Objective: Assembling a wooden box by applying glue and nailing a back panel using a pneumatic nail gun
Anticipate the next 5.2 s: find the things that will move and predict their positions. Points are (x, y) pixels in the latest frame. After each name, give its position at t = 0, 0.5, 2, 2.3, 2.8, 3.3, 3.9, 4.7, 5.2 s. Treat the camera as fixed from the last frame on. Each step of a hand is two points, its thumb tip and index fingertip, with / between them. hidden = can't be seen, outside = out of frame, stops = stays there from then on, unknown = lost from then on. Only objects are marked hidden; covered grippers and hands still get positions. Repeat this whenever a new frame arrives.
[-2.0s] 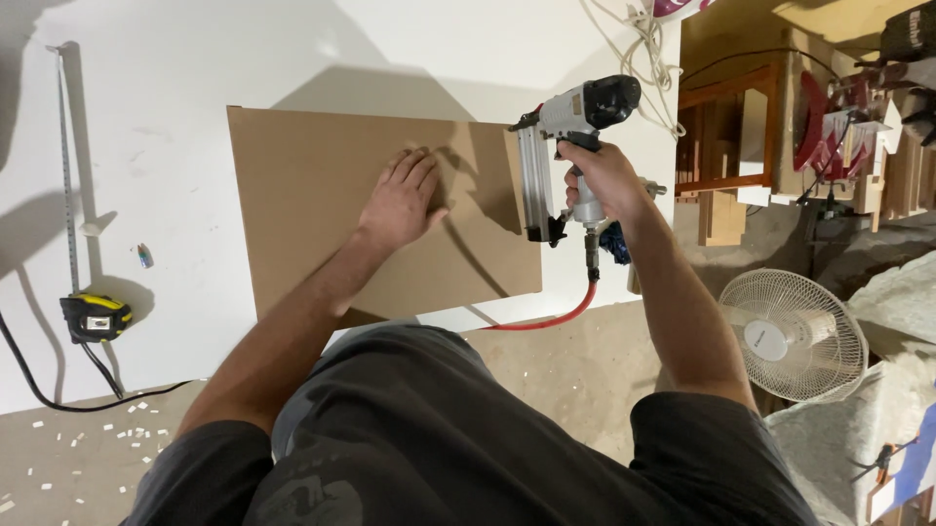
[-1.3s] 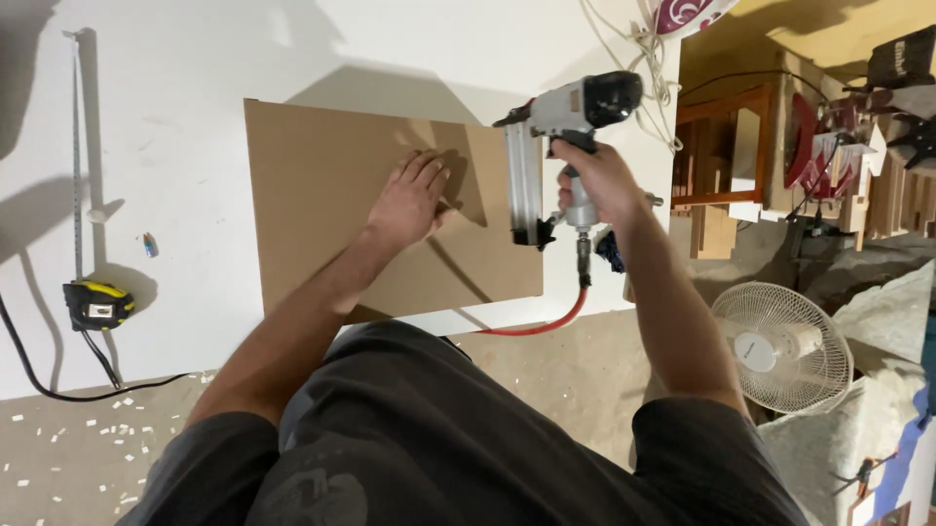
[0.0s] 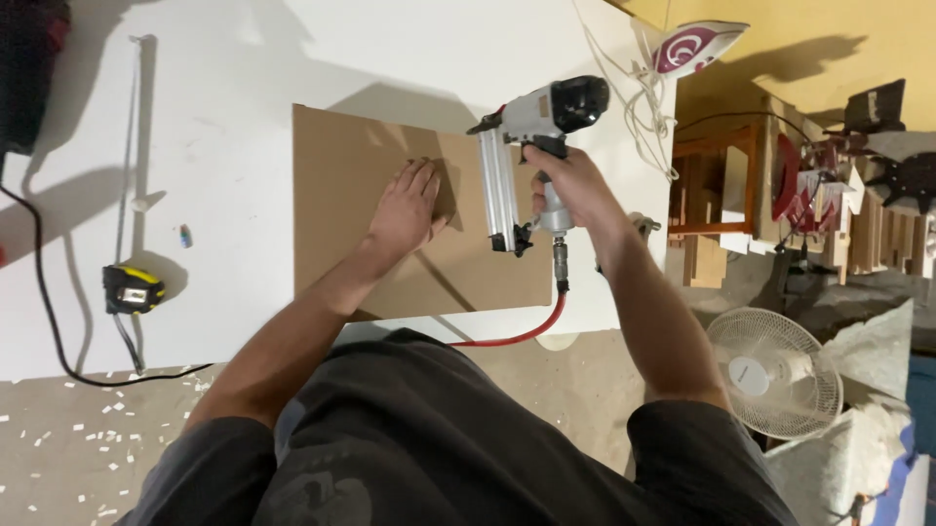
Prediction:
silver and black pneumatic nail gun: (538, 131) (498, 134) (406, 120) (400, 114) (471, 158) (624, 250) (587, 223) (589, 237) (589, 237)
yellow and black tape measure: (132, 288) (132, 288) (132, 288) (132, 288) (132, 288) (132, 288) (154, 290) (502, 254) (506, 211)
left hand: (447, 220)/(436, 176) (437, 224)/(423, 178) (401, 226)/(381, 175) (401, 228)/(381, 175) (399, 222)/(379, 171) (348, 197)/(332, 169) (193, 289)/(129, 288) (514, 269)/(485, 247) (192, 254)/(161, 253)
right hand: (523, 149)/(529, 165) (483, 153)/(494, 170) (394, 142)/(416, 159) (387, 140)/(409, 156) (463, 175)/(473, 188) (603, 259)/(608, 268) (563, 234)/(575, 234) (491, 269)/(499, 231) (500, 221)/(495, 194)

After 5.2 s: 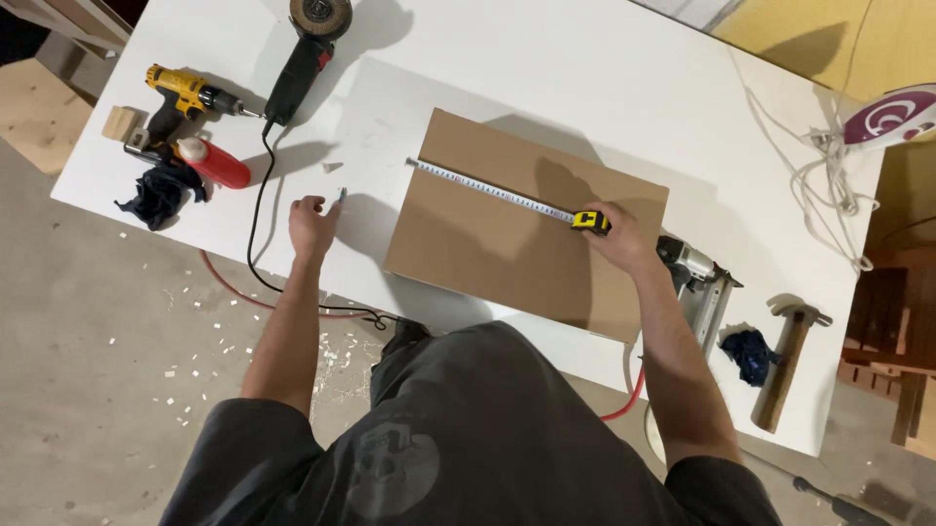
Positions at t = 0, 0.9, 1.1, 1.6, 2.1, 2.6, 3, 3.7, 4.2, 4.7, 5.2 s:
yellow and black tape measure: (591, 222) (593, 221) (593, 221) (606, 202) (608, 189) (608, 189) (607, 190) (607, 190) (606, 189) (604, 217) (597, 245)
small blue pencil stub: (342, 194) (469, 243) (483, 228) (516, 190) (550, 152) (541, 164) (541, 163) (539, 167) (539, 164) (536, 192) (526, 222)
left hand: (338, 207)/(322, 202) (488, 248)/(473, 245) (445, 198)/(439, 180) (419, 147)/(416, 140) (426, 136)/(422, 131) (429, 138)/(422, 132) (427, 138)/(422, 133) (428, 138)/(422, 132) (428, 138)/(423, 132) (422, 168)/(415, 161) (411, 199)/(408, 194)
right hand: (583, 233)/(584, 206) (491, 253)/(482, 236) (520, 226)/(519, 218) (548, 189)/(545, 181) (545, 145)/(543, 140) (536, 165)/(532, 160) (537, 164)/(537, 157) (529, 166)/(530, 161) (534, 164)/(533, 160) (527, 194)/(527, 189) (518, 224)/(517, 219)

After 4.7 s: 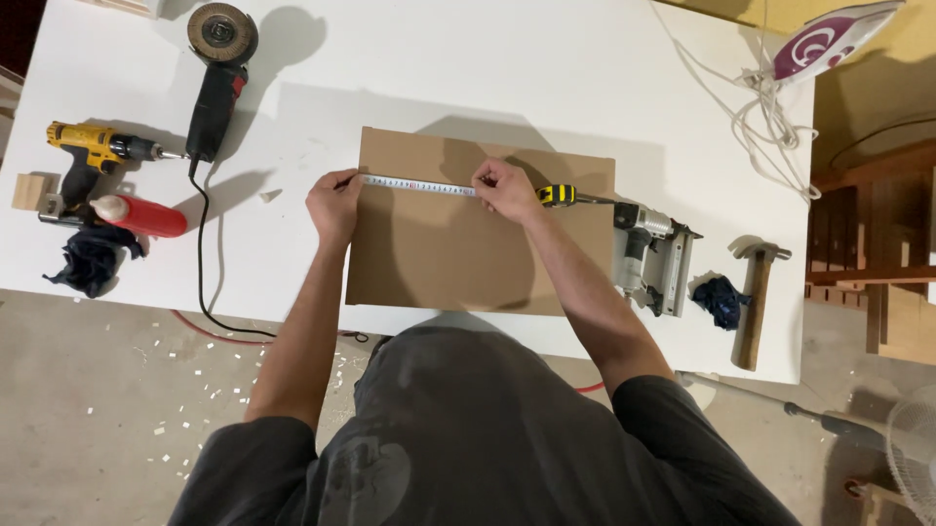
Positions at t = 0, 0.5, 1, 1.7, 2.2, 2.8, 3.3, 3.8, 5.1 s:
yellow and black tape measure: (556, 194) (554, 223) (555, 224) (554, 271) (553, 278) (557, 274) (566, 267) (564, 257) (291, 282)
small blue pencil stub: (486, 181) (482, 211) (482, 210) (481, 256) (480, 260) (263, 264) stops
left hand: (363, 178)/(355, 172) (358, 213)/(353, 208) (360, 213)/(355, 208) (355, 264)/(349, 260) (355, 268)/(349, 263) (354, 268)/(349, 264) (317, 253)/(315, 244) (496, 239)/(485, 240) (318, 242)/(327, 213)
right hand: (475, 186)/(474, 180) (471, 218)/(470, 213) (471, 217)/(470, 213) (468, 267)/(468, 262) (466, 272)/(467, 266) (520, 259)/(514, 246) (558, 283)/(569, 257) (563, 258)/(573, 248) (357, 347)/(359, 341)

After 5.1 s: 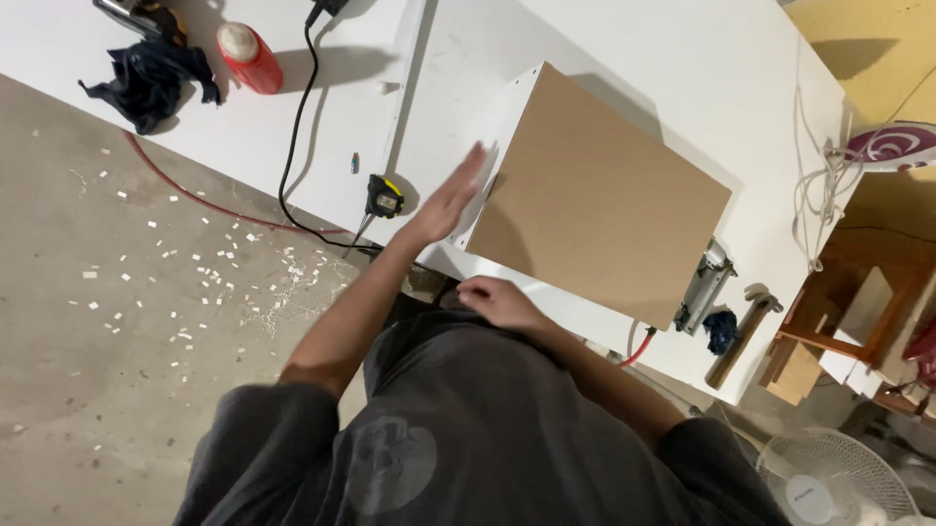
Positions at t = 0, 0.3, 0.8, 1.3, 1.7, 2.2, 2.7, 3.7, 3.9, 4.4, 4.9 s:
silver and black pneumatic nail gun: (708, 278) (708, 278) (708, 278) (708, 278) (708, 278) (708, 278) (708, 278) (715, 320) (668, 288) (657, 277) (655, 272)
left hand: (473, 181)/(484, 149) (479, 230)/(487, 185) (481, 248)/(480, 202) (532, 113)/(529, 80) (531, 121)/(528, 90) (493, 281)/(484, 241) (538, 298)/(518, 301) (641, 314)/(628, 287) (634, 289)/(617, 295) (635, 283)/(630, 281) (636, 277)/(633, 265)
right hand: (460, 295)/(455, 286) (490, 289)/(481, 277) (507, 296)/(497, 287) (527, 313)/(521, 303) (545, 325)/(535, 320) (612, 314)/(597, 304) (716, 290)/(719, 291) (707, 339)/(717, 337) (659, 319)/(681, 319) (655, 300)/(680, 312) (652, 300)/(676, 301)

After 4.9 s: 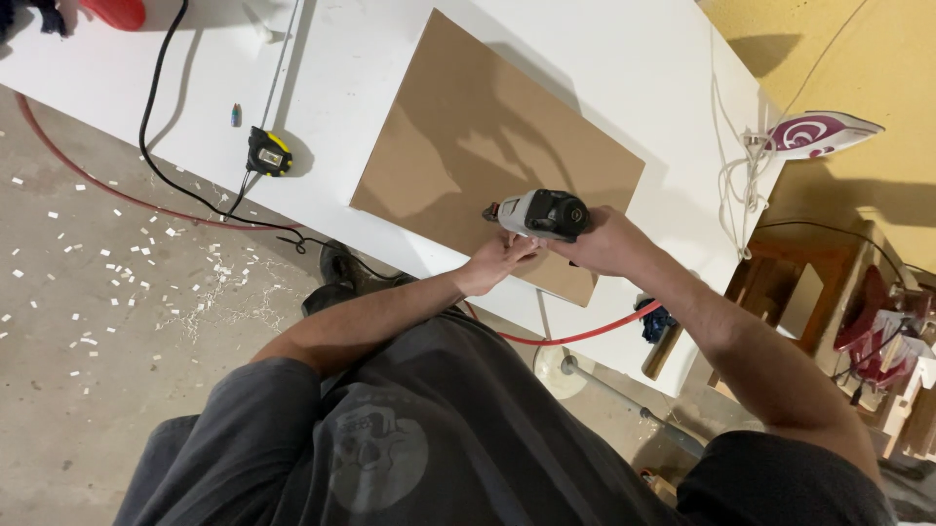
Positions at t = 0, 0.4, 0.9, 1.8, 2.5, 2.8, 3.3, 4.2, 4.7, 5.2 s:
silver and black pneumatic nail gun: (541, 216) (539, 213) (576, 154) (572, 141) (619, 93) (618, 77) (621, 70) (783, 191) (706, 283) (704, 268)
left hand: (539, 238)/(541, 229) (535, 242)/(530, 241) (563, 183)/(563, 189) (566, 177)/(565, 184) (593, 138)/(587, 146) (591, 128)/(583, 138) (593, 122)/(584, 135) (576, 196)/(563, 159) (606, 352)/(605, 341) (407, 173)/(391, 161)
right hand: (538, 245)/(568, 250) (538, 245)/(566, 248) (555, 181)/(584, 178) (559, 171)/(585, 166) (593, 128)/(624, 130) (592, 118)/(620, 116) (594, 110)/(617, 105) (721, 222)/(707, 236) (629, 277)/(636, 285) (616, 254)/(631, 261)

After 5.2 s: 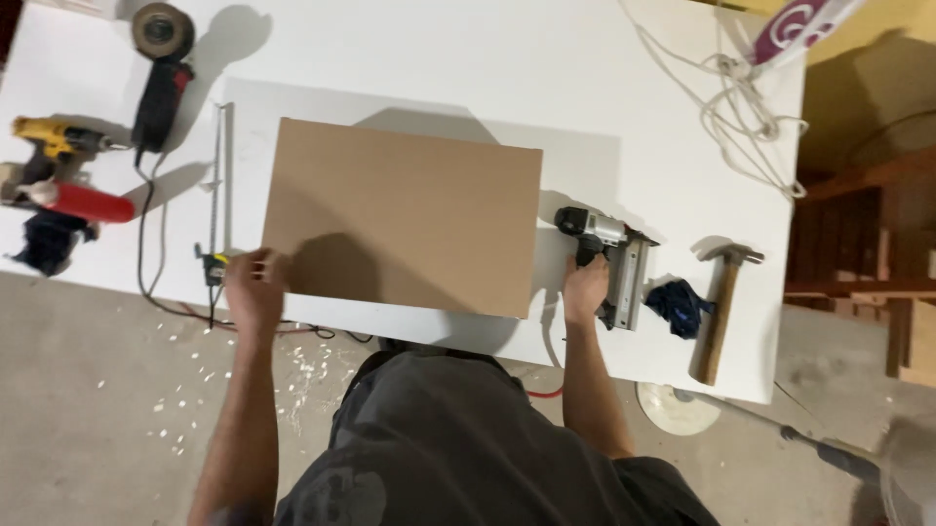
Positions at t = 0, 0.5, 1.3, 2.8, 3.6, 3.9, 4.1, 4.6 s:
silver and black pneumatic nail gun: (603, 245) (545, 321) stops
white wooden box with brown back panel: (404, 216) (402, 221) (369, 204) (411, 230) (348, 256) stops
left hand: (286, 257)/(272, 253) (222, 280)/(269, 269) (248, 286)/(257, 274) (301, 280)/(311, 263) (38, 120)/(43, 148) (109, 250)/(106, 254) (67, 269)/(70, 271) (49, 268)/(50, 273)
right hand: (573, 258)/(596, 259) (539, 256)/(540, 256) (428, 218)/(400, 218) (388, 290)/(395, 245) (306, 354)/(299, 351) (337, 362)/(344, 369) (291, 376)/(300, 383) (121, 374)/(134, 364)

